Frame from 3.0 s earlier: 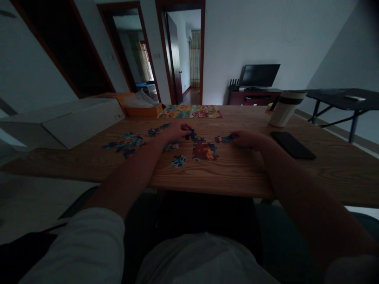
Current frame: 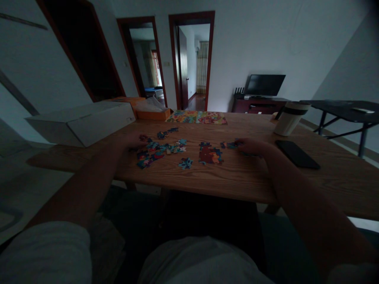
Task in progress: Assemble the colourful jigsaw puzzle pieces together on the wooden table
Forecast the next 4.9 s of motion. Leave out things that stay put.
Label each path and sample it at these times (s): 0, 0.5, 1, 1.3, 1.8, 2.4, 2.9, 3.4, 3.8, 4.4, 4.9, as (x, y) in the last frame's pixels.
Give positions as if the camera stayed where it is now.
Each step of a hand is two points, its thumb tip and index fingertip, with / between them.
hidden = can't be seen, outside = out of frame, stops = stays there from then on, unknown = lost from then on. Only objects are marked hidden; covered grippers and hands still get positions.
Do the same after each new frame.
navy and orange puzzle piece: (144, 138) (148, 136) (152, 135) (167, 135) (207, 135) (215, 138) (217, 146) (222, 138) (223, 140) (227, 130) (231, 124)
right hand: (238, 150)/(231, 147) (237, 150)/(231, 147) (238, 150)/(231, 147) (237, 149)/(232, 146) (219, 136)/(215, 135) (217, 139)/(220, 138) (221, 145)/(216, 144) (224, 139)/(226, 139) (225, 139)/(227, 139) (227, 132)/(231, 132) (229, 127)/(231, 127)

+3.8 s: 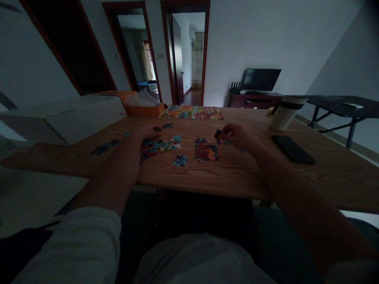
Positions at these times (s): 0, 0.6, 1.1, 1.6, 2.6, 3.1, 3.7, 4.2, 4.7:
navy and orange puzzle piece: (219, 136) (223, 126) (227, 120) (227, 119) (227, 121) (225, 129) stops
navy blue puzzle piece: hidden (152, 127) (158, 123) (182, 125) (212, 133) (212, 140) stops
left hand: (161, 135)/(163, 133) (155, 119)/(154, 117) (157, 118)/(158, 120) (182, 119)/(181, 121) (210, 132)/(210, 125) (209, 138)/(211, 137) (211, 143)/(215, 142) (210, 142)/(214, 142) (212, 146)/(214, 139)
right hand: (221, 135)/(223, 135) (223, 128)/(227, 127) (225, 123)/(227, 122) (222, 122)/(227, 121) (222, 122)/(227, 121) (225, 128)/(225, 126) (226, 129)/(223, 128) (226, 130)/(222, 128) (222, 130)/(223, 124)

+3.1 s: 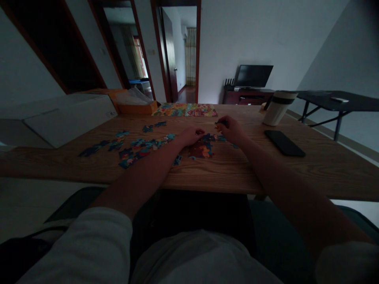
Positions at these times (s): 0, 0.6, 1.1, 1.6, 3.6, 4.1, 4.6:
navy and orange puzzle piece: (219, 125) (219, 126) (219, 127) (219, 125) (204, 133) stops
left hand: (204, 136)/(206, 135) (206, 140)/(210, 139) (204, 139)/(208, 140) (206, 143)/(208, 136) unknown
right hand: (219, 125)/(218, 123) (220, 126)/(217, 125) (220, 127)/(216, 125) (216, 127)/(217, 121) (204, 132)/(205, 130) (217, 141)/(214, 137) (217, 143)/(218, 143)

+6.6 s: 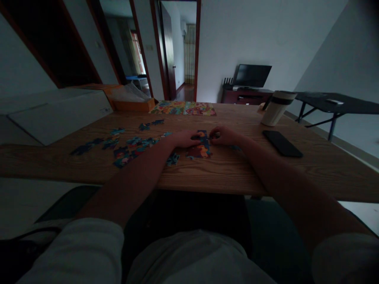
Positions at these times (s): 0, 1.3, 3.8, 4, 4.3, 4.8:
left hand: (200, 143)/(203, 138) (200, 143)/(203, 137) (167, 145)/(168, 133) (169, 147)/(168, 137) (173, 148)/(173, 138) (174, 145)/(174, 138)
right hand: (211, 142)/(210, 139) (208, 143)/(205, 141) (222, 124)/(225, 120) stops

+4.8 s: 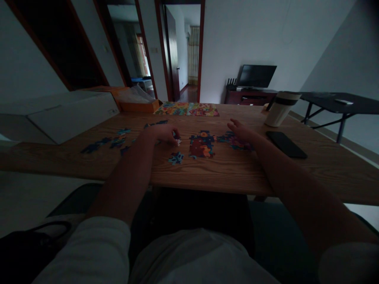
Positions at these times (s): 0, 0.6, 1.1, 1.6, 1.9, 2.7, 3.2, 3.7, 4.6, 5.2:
teal and white puzzle piece: (177, 141) (177, 128) (168, 126) hidden hidden hidden hidden hidden hidden hidden
teal and blue patterned puzzle section: (176, 159) (176, 159) (176, 159) (175, 157) (181, 174) (181, 176) (186, 170) (196, 168) (203, 163) (204, 166)
left hand: (177, 145)/(177, 138) (177, 125)/(175, 125) (169, 122)/(166, 122) (179, 160)/(174, 156) (179, 180)/(185, 175) (181, 183)/(183, 173) (188, 175)/(190, 169) (197, 173)/(199, 169) (204, 167)/(204, 160) (208, 171)/(205, 163)

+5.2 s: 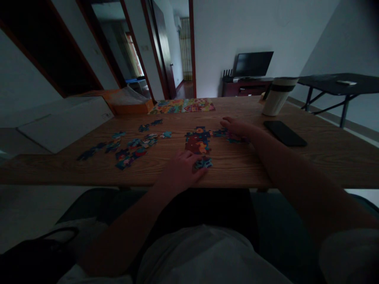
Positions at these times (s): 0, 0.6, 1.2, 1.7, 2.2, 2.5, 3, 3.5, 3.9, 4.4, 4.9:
teal and blue patterned puzzle section: (203, 163) (209, 171) (217, 149) (216, 149) (215, 150) (214, 150) (215, 149) (215, 151) (211, 153) (208, 156) (207, 159)
left hand: (206, 168)/(202, 160) (202, 178)/(202, 179) (203, 137)/(199, 138) (201, 145)/(201, 148) (203, 150)/(203, 146) (212, 155)/(212, 147) (212, 155)/(210, 147) (202, 152)/(201, 145) (201, 152)/(201, 147) stops
right hand: (220, 122)/(221, 119) (219, 114)/(218, 114) (215, 144)/(212, 142) (213, 140)/(214, 142) (212, 141)/(213, 141) (210, 141)/(212, 142) (221, 155)/(221, 149) (219, 158)/(222, 149) (213, 154)/(210, 145) (209, 158)/(208, 151) (208, 160)/(205, 157)

